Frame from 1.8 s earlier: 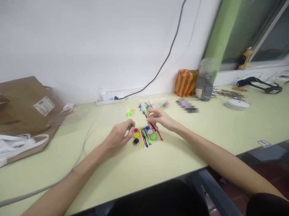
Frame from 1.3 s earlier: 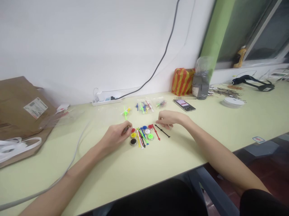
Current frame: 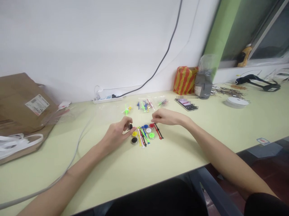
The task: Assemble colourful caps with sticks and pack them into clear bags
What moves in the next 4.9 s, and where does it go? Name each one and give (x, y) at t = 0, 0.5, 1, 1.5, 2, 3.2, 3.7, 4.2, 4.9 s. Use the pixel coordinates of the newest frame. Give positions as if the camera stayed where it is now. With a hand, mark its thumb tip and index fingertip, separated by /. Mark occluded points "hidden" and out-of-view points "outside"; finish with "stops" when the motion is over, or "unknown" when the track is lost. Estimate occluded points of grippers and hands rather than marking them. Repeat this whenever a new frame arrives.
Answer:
black round cap: (130, 127) (135, 129) (151, 116) (155, 128) stops
left hand: (135, 128)/(132, 125) (138, 132)/(130, 130) (131, 126)/(133, 118) (129, 127)/(135, 121) (130, 127)/(136, 120) (131, 128)/(136, 120) (130, 129)/(137, 126) (129, 130)/(133, 133) (122, 120)/(123, 115)
right hand: (152, 123)/(159, 125) (135, 129)/(136, 131) (152, 118)/(151, 118) (156, 130)/(155, 130) (156, 130)/(154, 130) (156, 131)/(157, 130) (149, 115)/(146, 115) (125, 112)/(127, 111) (129, 109)/(129, 109)

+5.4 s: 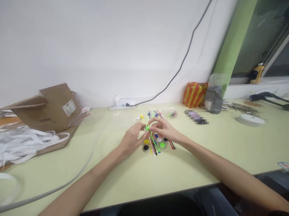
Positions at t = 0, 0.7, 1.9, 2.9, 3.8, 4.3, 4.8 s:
green plastic stick: (149, 131) (153, 128) (177, 140) (175, 143) stops
green round cap: (148, 128) (151, 131) (149, 133) (164, 134) (169, 145) stops
yellow plastic stick: (141, 117) (141, 117) (141, 117) (141, 117) (141, 117) (141, 117) (143, 110)
yellow round cap: (141, 117) (141, 117) (141, 117) (141, 117) (141, 117) (141, 117) (143, 111)
left hand: (147, 132)/(147, 131) (150, 135)/(150, 135) (151, 136)/(150, 134) (148, 133)/(149, 124) (145, 133)/(149, 129) (140, 135)/(144, 137) (140, 135)/(144, 138)
right hand: (148, 129)/(149, 127) (153, 129)/(155, 132) (176, 140)/(180, 140) (166, 136)/(165, 136) (170, 143)/(173, 141) (146, 120)/(145, 118) (143, 114)/(141, 107)

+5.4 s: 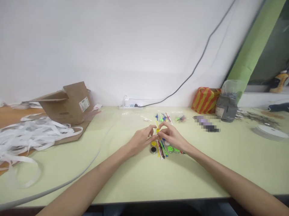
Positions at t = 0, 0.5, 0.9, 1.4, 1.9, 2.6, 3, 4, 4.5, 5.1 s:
yellow plastic stick: (158, 130) (159, 131) (160, 131) (161, 132) (162, 132) (163, 133) (163, 131) (173, 131) (190, 142) (188, 139)
yellow round cap: (158, 131) (158, 132) (158, 134) (159, 136) (160, 136) (161, 137) (160, 136) (154, 131) stops
left hand: (157, 135)/(157, 131) (158, 136)/(159, 132) (159, 138)/(158, 135) (158, 140)/(157, 138) (159, 139)/(158, 140) (161, 141)/(159, 141) (160, 139)/(159, 139) (155, 133)/(155, 134) (156, 134)/(154, 134) (157, 135)/(155, 134)
right hand: (157, 132)/(158, 130) (161, 132)/(163, 132) (161, 133)/(163, 134) (161, 136)/(163, 137) (163, 138)/(164, 136) (164, 139)/(166, 136) (163, 136)/(165, 134) (168, 124)/(172, 129) (186, 138)/(186, 138) (190, 140)/(191, 141)

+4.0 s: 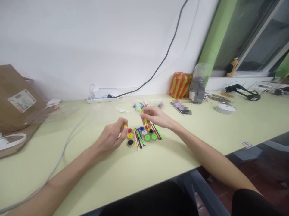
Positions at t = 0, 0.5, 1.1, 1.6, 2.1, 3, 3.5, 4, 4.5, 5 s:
yellow plastic stick: (146, 122) (166, 130) (164, 128) (157, 131) (156, 135) stops
yellow round cap: (125, 126) (127, 127) (128, 127) (128, 128) (129, 125) (160, 121) (159, 123) stops
white plastic stick: (121, 110) (121, 110) (121, 110) (121, 110) (121, 110) (121, 110) (121, 110) (121, 110) (120, 110) (134, 115)
white round cap: (121, 110) (121, 110) (121, 110) (121, 110) (121, 110) (121, 110) (121, 110) (121, 110) (120, 110) (132, 120)
left hand: (127, 128)/(126, 129) (129, 129)/(127, 129) (130, 129)/(128, 129) (130, 130)/(129, 130) (131, 129)/(130, 125) (127, 127)/(131, 117) (126, 127)/(132, 118) (124, 129)/(131, 128) (118, 128)/(124, 130) (130, 127)/(131, 122)
right hand: (140, 116)/(146, 120) (162, 126)/(163, 126) (165, 128)/(166, 129) (159, 131)/(161, 132) (137, 121)/(140, 125) (162, 120)/(161, 121) (160, 123)/(160, 123) (141, 112)/(141, 111) (117, 110)/(119, 110) (131, 122)/(135, 120)

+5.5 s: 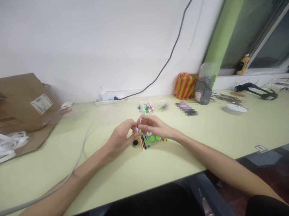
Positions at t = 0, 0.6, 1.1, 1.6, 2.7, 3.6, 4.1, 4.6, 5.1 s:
white plastic stick: (140, 124) (151, 117) (159, 127) (157, 122) (169, 131) (159, 133) stops
white round cap: (137, 129) (130, 128) (132, 128) (135, 128) (135, 130) (135, 130) (139, 129) (167, 128) (167, 128)
left hand: (140, 132)/(137, 130) (133, 128)/(132, 128) (134, 128)/(133, 128) (138, 131)/(138, 129) (138, 132)/(133, 130) (139, 132)/(134, 130) (139, 134)/(135, 129) (133, 127)/(136, 124) (133, 127)/(136, 124)
right hand: (138, 128)/(141, 129) (149, 116)/(153, 120) (160, 125)/(165, 129) (156, 120)/(162, 126) (172, 132)/(173, 134) (155, 128)/(158, 132) (141, 129)/(142, 129) (170, 132)/(172, 130) (170, 124)/(170, 125)

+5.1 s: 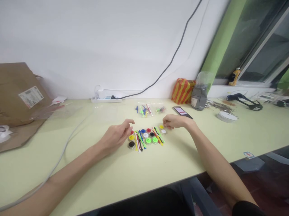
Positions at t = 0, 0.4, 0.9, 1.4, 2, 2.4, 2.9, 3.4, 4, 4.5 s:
blue plastic stick: (137, 109) (137, 109) (137, 109) (137, 109) (137, 109) (127, 111) (141, 112) (139, 122) (136, 126) (154, 122)
blue round cap: (137, 109) (137, 109) (137, 109) (137, 109) (137, 109) (127, 111) (140, 116) (137, 126) (134, 130) (128, 129)
left hand: (131, 128)/(134, 125) (131, 128)/(134, 126) (131, 127)/(134, 125) (131, 128)/(134, 126) (128, 132)/(131, 135) (128, 134)/(130, 137) (130, 128)/(131, 124) (133, 130)/(134, 125) (136, 134)/(135, 135) (130, 130)/(130, 132)
right hand: (167, 128)/(167, 129) (165, 128)/(165, 129) (170, 136)/(170, 134) (167, 135)/(169, 133) (145, 115)/(140, 113) (130, 112)/(128, 114) (138, 111)/(141, 112) (137, 123)/(139, 123) (133, 129)/(136, 130) (148, 115)/(153, 122)

